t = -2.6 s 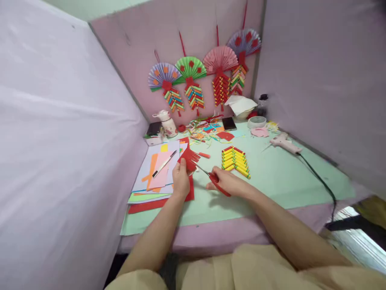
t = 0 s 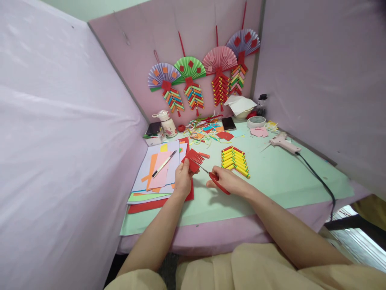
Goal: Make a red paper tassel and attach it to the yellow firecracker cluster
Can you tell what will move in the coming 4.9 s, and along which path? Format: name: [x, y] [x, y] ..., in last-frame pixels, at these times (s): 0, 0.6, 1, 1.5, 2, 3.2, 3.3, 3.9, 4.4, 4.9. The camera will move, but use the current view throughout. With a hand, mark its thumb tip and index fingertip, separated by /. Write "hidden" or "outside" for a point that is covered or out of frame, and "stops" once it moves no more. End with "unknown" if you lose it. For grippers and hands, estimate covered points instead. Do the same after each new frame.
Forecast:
fringed red paper: [194, 160] [188, 158] [189, 159] [191, 159] [191, 159] [198, 161] [198, 162] [187, 160] [176, 156] [172, 154]
red-handled scissors: [212, 176] [212, 177] [212, 177] [212, 177] [213, 176] [213, 175] [213, 176] [211, 180] [206, 180] [205, 187]
left hand: [188, 158]/[194, 162] [182, 158]/[189, 161] [184, 159]/[191, 162] [187, 159]/[193, 164] [186, 159]/[193, 164] [191, 160]/[197, 167] [191, 160]/[197, 168] [182, 160]/[189, 165] [175, 158]/[180, 163] [173, 159]/[176, 160]
right hand: [207, 184]/[216, 180] [206, 187]/[215, 180] [207, 186]/[216, 179] [206, 184]/[217, 179] [207, 183]/[218, 179] [207, 181]/[219, 178] [207, 181]/[219, 179] [208, 186]/[214, 181] [200, 184]/[207, 183] [199, 187]/[206, 188]

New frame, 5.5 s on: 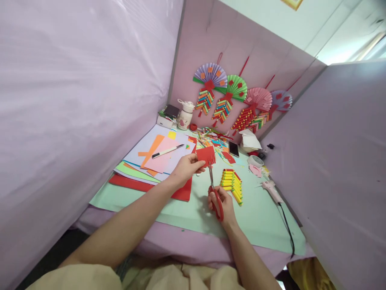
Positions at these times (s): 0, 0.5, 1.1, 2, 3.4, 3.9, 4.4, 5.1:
fringed red paper: [206, 156] [208, 157] [211, 161] [215, 163] [216, 163] [216, 164] stops
left hand: [208, 163]/[205, 163] [210, 163]/[207, 164] [211, 167]/[210, 167] [217, 170]/[212, 171] [218, 169]/[214, 171] [218, 170]/[213, 172] [217, 170]/[210, 172] [215, 166]/[209, 169]
right hand: [210, 191]/[211, 194] [210, 193]/[212, 197] [212, 193]/[213, 197] [213, 195]/[216, 198] stops

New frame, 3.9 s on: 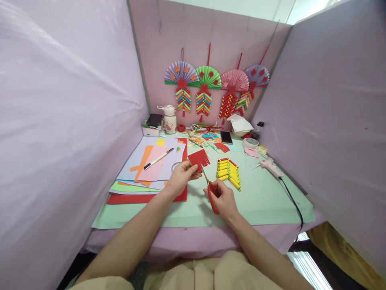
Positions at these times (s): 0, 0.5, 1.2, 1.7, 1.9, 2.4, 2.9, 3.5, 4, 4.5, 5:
fringed red paper: [199, 160] [198, 160] [198, 162] [200, 164] [200, 164] [200, 164] [204, 166] [203, 167] [203, 166] [195, 159] [194, 158]
left hand: [202, 165]/[199, 168] [201, 165]/[197, 169] [198, 163]/[195, 166] [201, 165]/[200, 166] [201, 164]/[199, 166] [198, 162]/[197, 166] [201, 164]/[200, 169] [200, 165]/[200, 169] [200, 164]/[199, 168] [192, 157]/[191, 162] [191, 156]/[190, 160]

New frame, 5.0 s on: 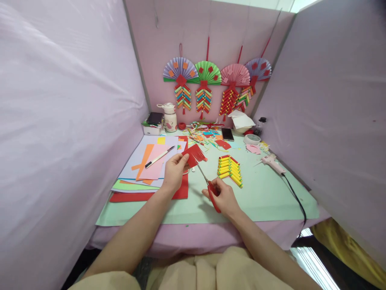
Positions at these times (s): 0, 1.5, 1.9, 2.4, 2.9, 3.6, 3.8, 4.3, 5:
fringed red paper: [194, 155] [197, 157] [198, 159] [198, 158] [200, 160] [200, 160] [202, 162] [202, 162] [205, 165]
left hand: [191, 154]/[190, 158] [194, 156]/[193, 161] [194, 156]/[194, 160] [194, 156]/[194, 162] [196, 158]/[196, 163] [197, 159]/[196, 164] [199, 160]/[198, 165] [199, 160]/[199, 166] [201, 162]/[201, 168]

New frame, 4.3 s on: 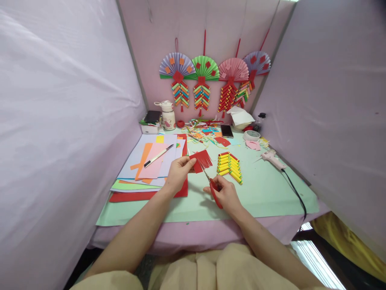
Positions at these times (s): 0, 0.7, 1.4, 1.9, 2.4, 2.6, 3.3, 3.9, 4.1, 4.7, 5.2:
left hand: [198, 158]/[198, 164] [200, 160]/[200, 166] [200, 160]/[200, 165] [191, 154]/[191, 159] [189, 154]/[191, 159] [190, 154]/[191, 159] [192, 155]/[193, 160] [192, 155]/[192, 161] [192, 155]/[193, 161] [197, 158]/[197, 165] [196, 157]/[198, 164]

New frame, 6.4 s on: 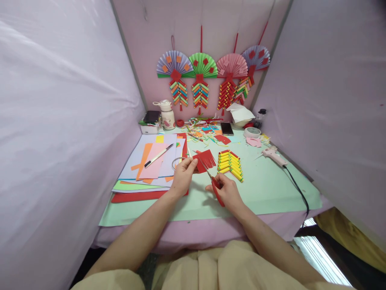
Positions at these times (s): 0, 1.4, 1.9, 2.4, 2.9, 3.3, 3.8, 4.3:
fringed red paper: [204, 161] [197, 155] [197, 156] [197, 156] [198, 156] [199, 156] [202, 159] [204, 159]
left hand: [199, 159]/[201, 165] [191, 155]/[193, 160] [192, 155]/[194, 160] [192, 155]/[194, 159] [193, 155]/[194, 160] [193, 155]/[193, 161] [195, 158]/[196, 164] [197, 159]/[198, 164]

